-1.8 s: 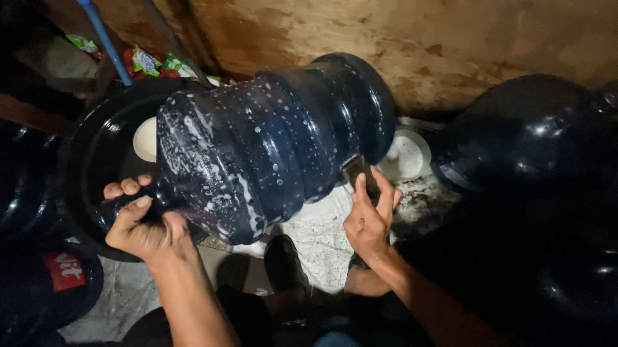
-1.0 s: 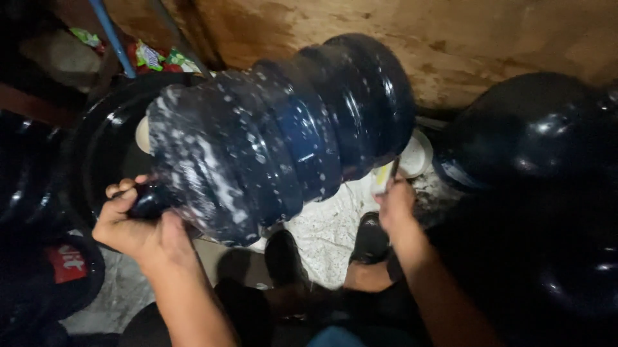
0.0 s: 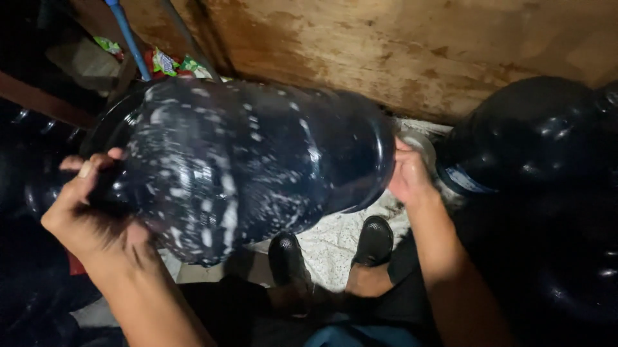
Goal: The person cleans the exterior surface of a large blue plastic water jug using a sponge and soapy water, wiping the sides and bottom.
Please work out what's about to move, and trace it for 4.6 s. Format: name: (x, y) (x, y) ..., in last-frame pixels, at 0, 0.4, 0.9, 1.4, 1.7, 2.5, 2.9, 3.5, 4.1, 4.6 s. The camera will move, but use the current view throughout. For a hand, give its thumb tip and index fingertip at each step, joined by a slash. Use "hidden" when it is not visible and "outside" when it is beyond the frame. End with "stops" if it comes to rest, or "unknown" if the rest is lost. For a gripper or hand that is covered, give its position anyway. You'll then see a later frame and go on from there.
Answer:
large blue plastic water jug: (253, 166) (251, 144) (257, 148) (281, 114) (348, 130) (348, 153) (322, 154) (313, 159) (303, 165) (304, 174)
small scrub brush: (383, 165) (377, 155) (358, 122) hidden hidden (388, 86) hidden hidden (333, 144) (301, 198)
left hand: (94, 171)/(76, 163) (79, 191)/(81, 188) (120, 189)/(110, 188) (137, 179)/(141, 175) (184, 165)/(200, 155) (256, 171)/(266, 170) (242, 132)/(239, 122) (296, 146)/(278, 113) (261, 117)/(271, 101) (267, 114)/(283, 124)
right hand: (386, 155)/(386, 122) (388, 183)/(380, 160) (366, 147)/(372, 111) (353, 157)/(376, 146) (360, 131)/(375, 115) (370, 97)/(379, 82) (352, 94)/(358, 94) (401, 164)/(409, 162) (355, 160)/(325, 130) (329, 202)/(291, 210)

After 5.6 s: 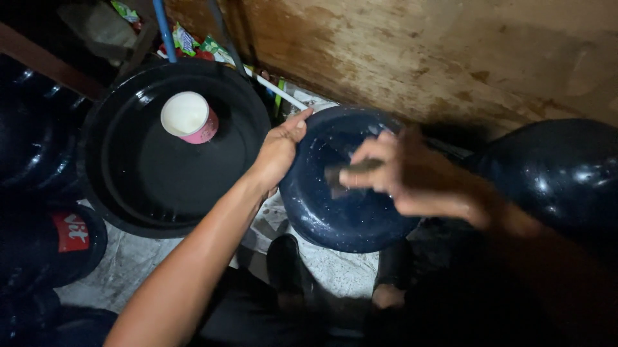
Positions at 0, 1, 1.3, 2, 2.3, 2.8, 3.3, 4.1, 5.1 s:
large blue plastic water jug: (346, 181) (348, 175) (345, 178) (350, 172) (346, 157) (341, 151) (326, 152) (328, 158) (316, 155)
small scrub brush: (348, 176) (387, 132) (387, 121) (400, 108) (463, 78) (407, 121) (369, 152) (376, 137) (359, 189)
left hand: (306, 121)/(314, 109) (317, 144)/(301, 112) (311, 143)/(303, 113) (317, 140)/(302, 112) (304, 135)/(310, 106) (304, 141)/(313, 105) (332, 146)/(313, 106) (335, 151)/(330, 115) (321, 140)/(311, 110)
right hand: (386, 178)/(337, 172) (404, 145)/(384, 127) (407, 138)/(382, 117) (401, 154)/(383, 110) (474, 94)/(463, 58) (423, 128)/(402, 103) (370, 171)/(353, 156) (383, 154)/(368, 136) (358, 199)/(356, 187)

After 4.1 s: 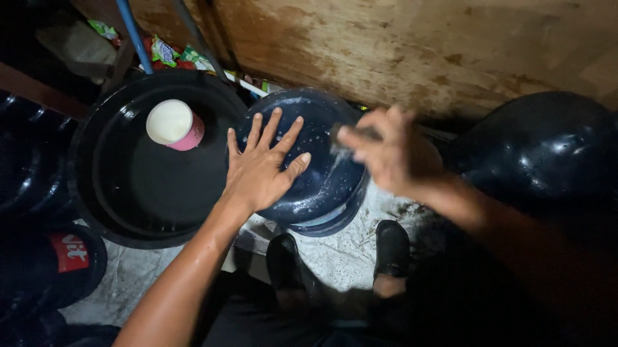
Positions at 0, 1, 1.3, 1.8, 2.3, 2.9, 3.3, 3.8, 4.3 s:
large blue plastic water jug: (304, 162) (293, 160) (287, 157) (290, 158) (296, 160) (307, 161) (310, 158) (307, 158) (301, 156)
small scrub brush: (348, 138) (336, 191) (326, 177) (337, 161) (347, 126) (345, 167) (352, 151) (372, 147) (363, 166)
left hand: (308, 155)/(302, 120) (296, 145)/(284, 116) (291, 138)/(272, 113) (306, 148)/(279, 117) (306, 148)/(288, 118) (313, 149)/(303, 120) (310, 148)/(303, 121) (302, 146)/(288, 120) (303, 147)/(289, 118)
right hand: (357, 154)/(340, 138) (337, 201)/(332, 189) (329, 188)/(313, 175) (341, 176)/(319, 156) (361, 141)/(340, 122) (366, 176)/(329, 163) (366, 162)/(348, 146) (367, 157)/(378, 130) (356, 182)/(345, 170)

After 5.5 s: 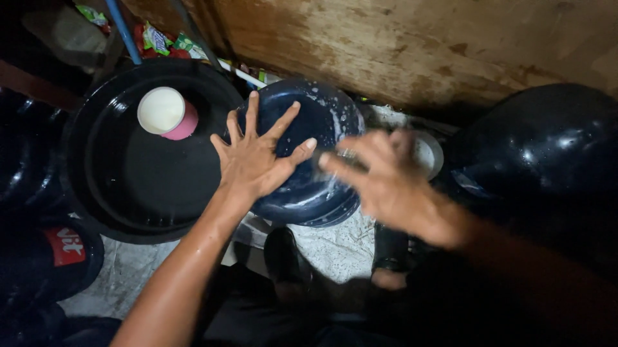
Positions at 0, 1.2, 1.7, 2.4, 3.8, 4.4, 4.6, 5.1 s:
large blue plastic water jug: (303, 152) (323, 160) (323, 157) (314, 147) stops
small scrub brush: (333, 162) (354, 120) (358, 142) (379, 159) (364, 186) (337, 196) (355, 184) (350, 159)
left hand: (311, 146)/(297, 108) (315, 141)/(322, 109) (315, 135)/(317, 104) (313, 131)/(292, 99) (312, 123)/(285, 100) stops
right hand: (345, 184)/(319, 162) (374, 133)/(346, 112) (339, 128)/(356, 147) (374, 172)/(391, 148) (355, 199)/(369, 183) (333, 210)/(331, 196) (349, 198)/(348, 177) (356, 176)/(341, 156)

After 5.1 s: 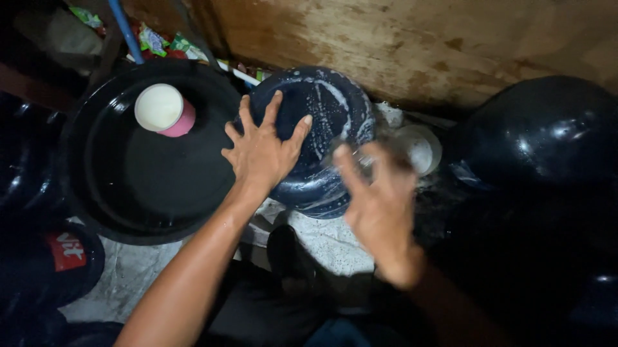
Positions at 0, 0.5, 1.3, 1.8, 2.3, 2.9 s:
large blue plastic water jug: (309, 142) (306, 141) (309, 144) (312, 149) (305, 153) (320, 161)
small scrub brush: (348, 157) (326, 201) (353, 191) (371, 186) (352, 210) (395, 188)
left hand: (309, 119)/(278, 97) (302, 117)/(272, 98) (308, 123)/(282, 96) (314, 133)/(290, 100) (331, 145)/(304, 103) (345, 179)/(338, 122)
right hand: (355, 173)/(338, 155) (327, 211)/(328, 205) (344, 207)/(363, 187) (362, 192)/(385, 172) (360, 215)/(363, 195) (395, 202)/(412, 178)

